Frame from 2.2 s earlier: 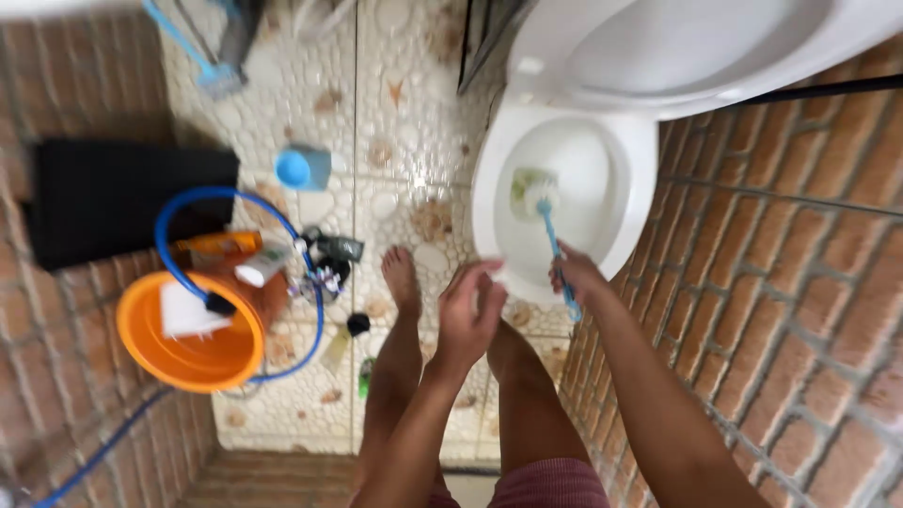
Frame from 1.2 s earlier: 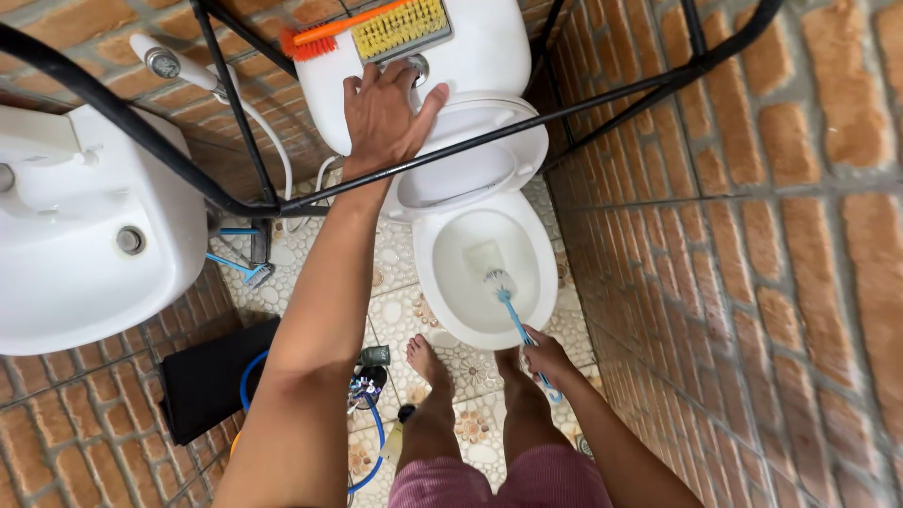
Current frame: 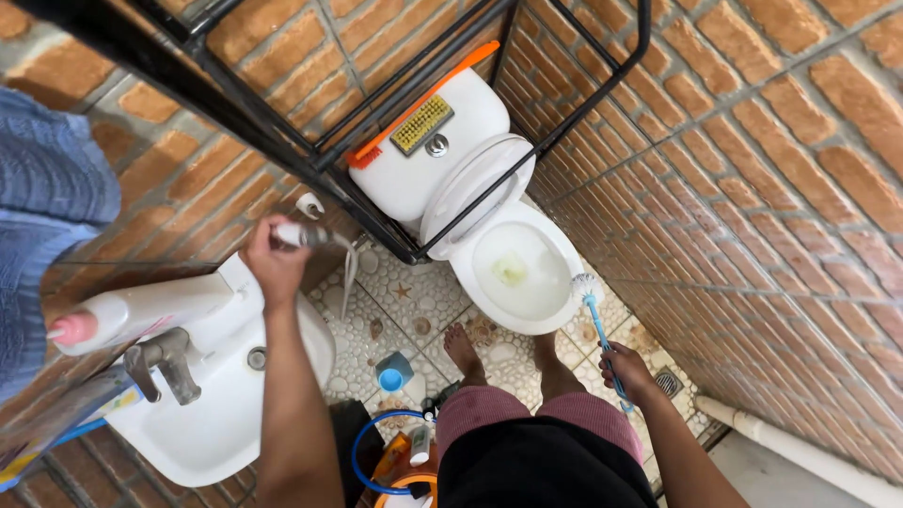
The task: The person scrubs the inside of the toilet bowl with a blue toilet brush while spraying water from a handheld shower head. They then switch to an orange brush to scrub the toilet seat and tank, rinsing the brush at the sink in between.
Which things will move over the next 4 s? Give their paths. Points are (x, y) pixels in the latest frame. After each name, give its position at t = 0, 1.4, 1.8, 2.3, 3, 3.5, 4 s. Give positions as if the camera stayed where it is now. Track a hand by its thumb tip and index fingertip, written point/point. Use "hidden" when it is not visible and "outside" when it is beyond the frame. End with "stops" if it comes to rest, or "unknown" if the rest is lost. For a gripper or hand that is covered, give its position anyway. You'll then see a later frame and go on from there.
blue toilet brush with white bristles: (604, 341) (626, 369) (666, 395) (689, 412) (688, 420) (672, 409) (663, 408)
white handheld sprayer with hose: (299, 234) (433, 332) (508, 324) (558, 339) (568, 394) (504, 406) (440, 383)
left hand: (306, 236)/(293, 223) (418, 329)/(421, 340) (501, 318)/(496, 330) (558, 337)/(550, 345) (558, 388)/(560, 398) (498, 402)/(494, 413) (426, 380)/(429, 389)
right hand: (603, 355)/(600, 345) (634, 392)/(623, 371) (673, 420)/(661, 396) (693, 434)/(681, 413) (691, 443)/(680, 421) (679, 432)/(666, 410) (670, 430)/(657, 409)

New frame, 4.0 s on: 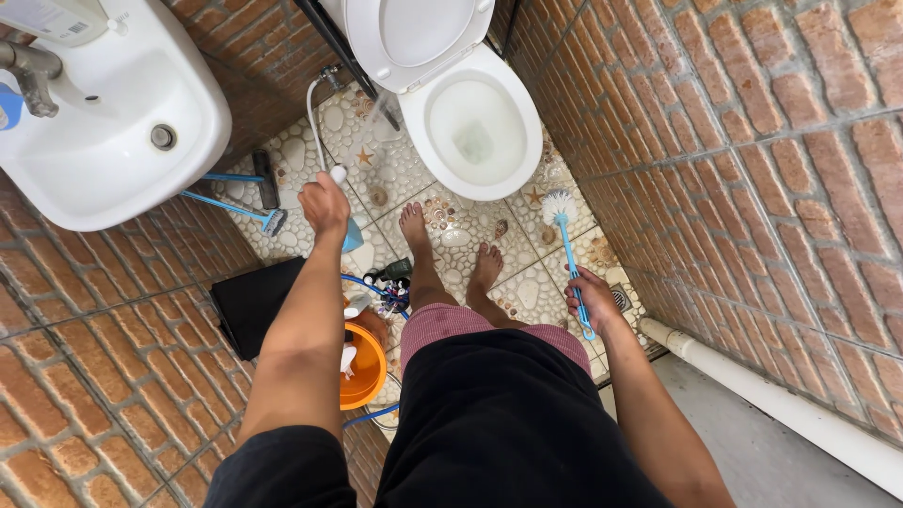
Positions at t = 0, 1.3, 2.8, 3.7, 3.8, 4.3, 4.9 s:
blue toilet brush with white bristles: (571, 262) (579, 272) (584, 269) (558, 236) (550, 228) (543, 213) (557, 250)
white handheld sprayer with hose: (334, 179) (454, 200) (402, 213) (316, 195) (316, 187) (328, 181) (415, 246)
left hand: (320, 172)/(330, 193) (453, 195)/(448, 216) (406, 204)/(407, 233) (309, 179)/(334, 206) (317, 182)/(326, 187) (331, 167)/(345, 197) (429, 228)/(419, 249)
right hand: (572, 282)/(567, 266) (576, 290)/(573, 275) (581, 286)/(577, 271) (557, 255)/(554, 241) (552, 247)/(550, 233) (544, 233)/(544, 218) (555, 273)/(553, 256)

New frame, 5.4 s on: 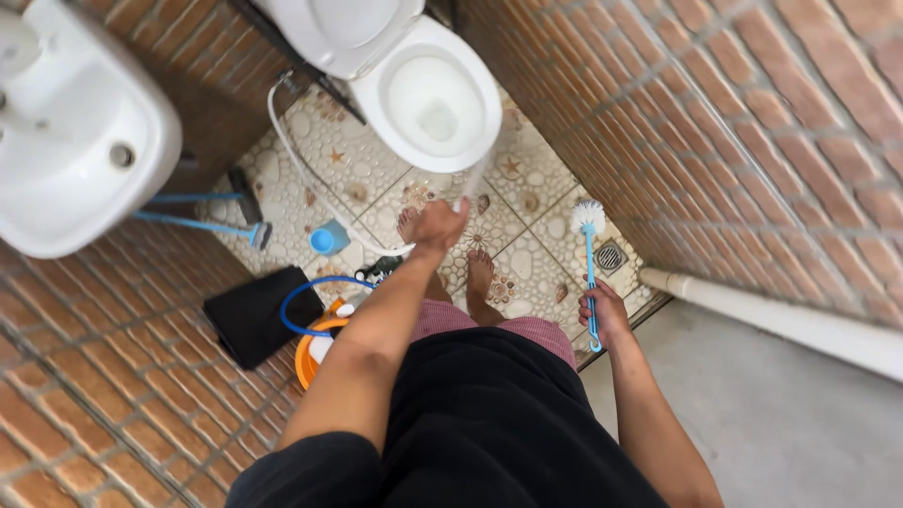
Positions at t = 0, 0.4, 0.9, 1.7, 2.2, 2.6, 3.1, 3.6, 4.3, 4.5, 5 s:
blue toilet brush with white bristles: (591, 275) (584, 285) (595, 290) (534, 215) (499, 179) (495, 151) (499, 158) (498, 158) (417, 48) (405, 52) outside
white handheld sprayer with hose: (453, 209) (394, 222) (455, 205) (339, 129) (353, 137) (309, 168) (337, 89) (304, 130) (330, 117) (336, 85) (335, 9)
left hand: (473, 207)/(455, 227) (404, 212)/(384, 233) (470, 200)/(446, 220) (340, 120)/(347, 152) (369, 156)/(372, 140) (323, 198)/(311, 186) (358, 112)/(346, 111) (325, 145)/(317, 144) (352, 130)/(342, 135) (364, 99)/(349, 107) (368, 26)/(351, 34)
right hand: (585, 293)/(584, 275) (577, 302)/(577, 285) (585, 304)/(586, 289) (531, 232)/(529, 220) (495, 196)/(495, 184) (491, 166)/(495, 156) (495, 175)/(495, 164) (494, 175)/(494, 163) (412, 55)/(415, 57) (402, 54)/(406, 56) outside

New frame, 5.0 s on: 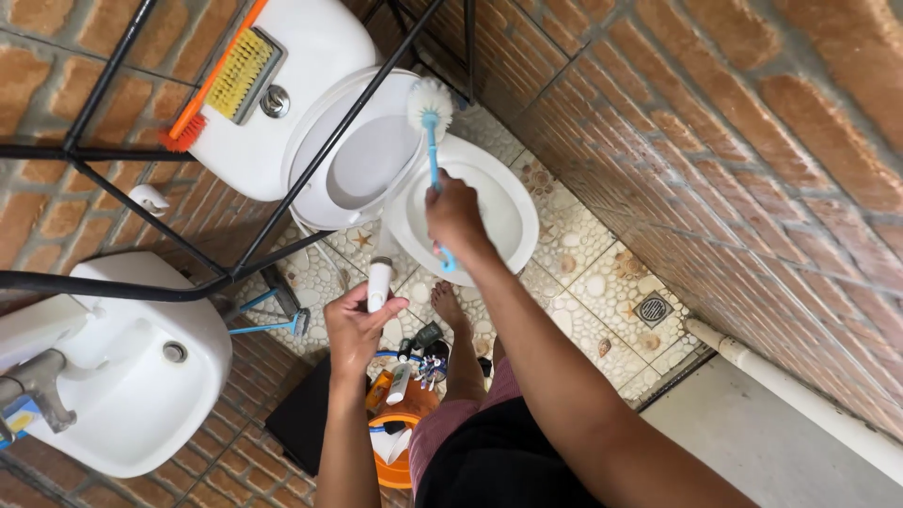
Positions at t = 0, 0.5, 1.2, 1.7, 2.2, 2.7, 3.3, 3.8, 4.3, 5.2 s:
blue toilet brush with white bristles: (435, 172) (448, 168) (404, 156) (369, 183) (342, 227) (337, 234) (430, 246) (417, 250) (422, 216) (446, 233)
white handheld sprayer with hose: (378, 285) (340, 288) (301, 347) (248, 380) (247, 373) (270, 382) (378, 328) (376, 332) (394, 339) (392, 323)
left hand: (415, 299)/(397, 305) (383, 304)/(362, 306) (336, 361)/(320, 362) (280, 397)/(268, 397) (275, 388)/(266, 387) (292, 394)/(282, 396) (396, 331)/(388, 338) (392, 335)/(386, 335) (413, 341)/(406, 345) (409, 325)/(403, 332)
right hand: (431, 191)/(436, 180) (451, 213)/(453, 178) (447, 215)/(428, 175) (403, 246)/(394, 209) (392, 290)/(368, 251) (375, 280)/(361, 246) (441, 262)/(435, 246) (434, 273)/(425, 250) (440, 217)/(422, 211) (465, 259)/(454, 239)

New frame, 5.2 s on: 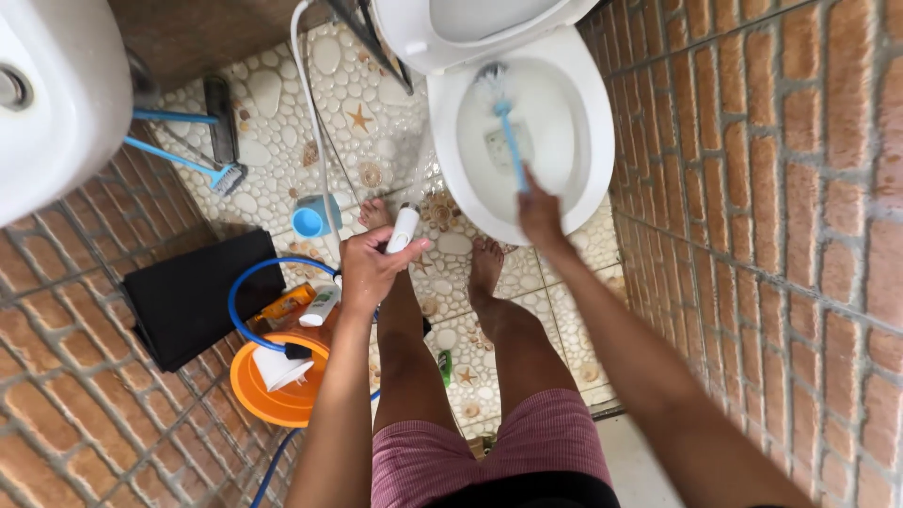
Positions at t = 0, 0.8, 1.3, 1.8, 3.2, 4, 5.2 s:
blue toilet brush with white bristles: (514, 152) (456, 146) (493, 138) (530, 105) (512, 100) (511, 112) (590, 75)
white handheld sprayer with hose: (404, 229) (391, 174) (383, 150) (465, 80) (463, 71) (472, 73) (524, 135)
left hand: (428, 242)/(412, 247) (410, 195)/(388, 201) (403, 174)/(375, 180) (486, 110)/(449, 120) (481, 97)/(450, 109) (491, 103)/(455, 113) (541, 151)/(516, 162)
right hand: (519, 197)/(518, 165) (450, 185)/(463, 159) (482, 165)/(495, 152) (505, 129)/(527, 117) (504, 125)/(518, 114) (496, 131)/(513, 122) (591, 109)/(591, 74)

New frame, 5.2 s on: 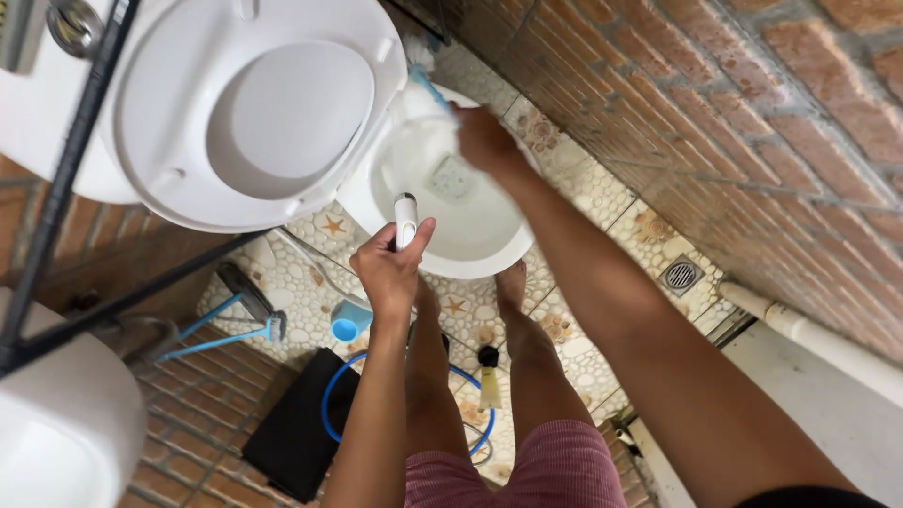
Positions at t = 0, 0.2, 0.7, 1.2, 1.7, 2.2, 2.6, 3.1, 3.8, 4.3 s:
blue toilet brush with white bristles: (449, 109) (432, 122) (396, 206) (355, 253) (396, 201) (408, 242) (404, 229) (493, 253) (477, 192) (488, 245)
white handheld sprayer with hose: (405, 222) (415, 224) (366, 284) (283, 333) (257, 329) (282, 329) (366, 330) (395, 328) (421, 385) (439, 381)
left hand: (427, 224)/(415, 245) (439, 228)/(427, 248) (390, 281)/(381, 301) (306, 332)/(294, 361) (278, 337)/(266, 361) (305, 338)/(291, 352) (381, 344)/(367, 339) (417, 339)/(400, 344) (437, 390)/(424, 393) (450, 396)/(440, 388)
right hand: (468, 136)/(451, 105) (443, 158)/(441, 120) (394, 212)/(389, 234) (343, 294)/(369, 250) (413, 243)/(429, 208) (396, 259)/(405, 237) (402, 251)/(409, 231) (497, 272)/(491, 256) (493, 210)/(487, 192) (519, 261)/(510, 247)

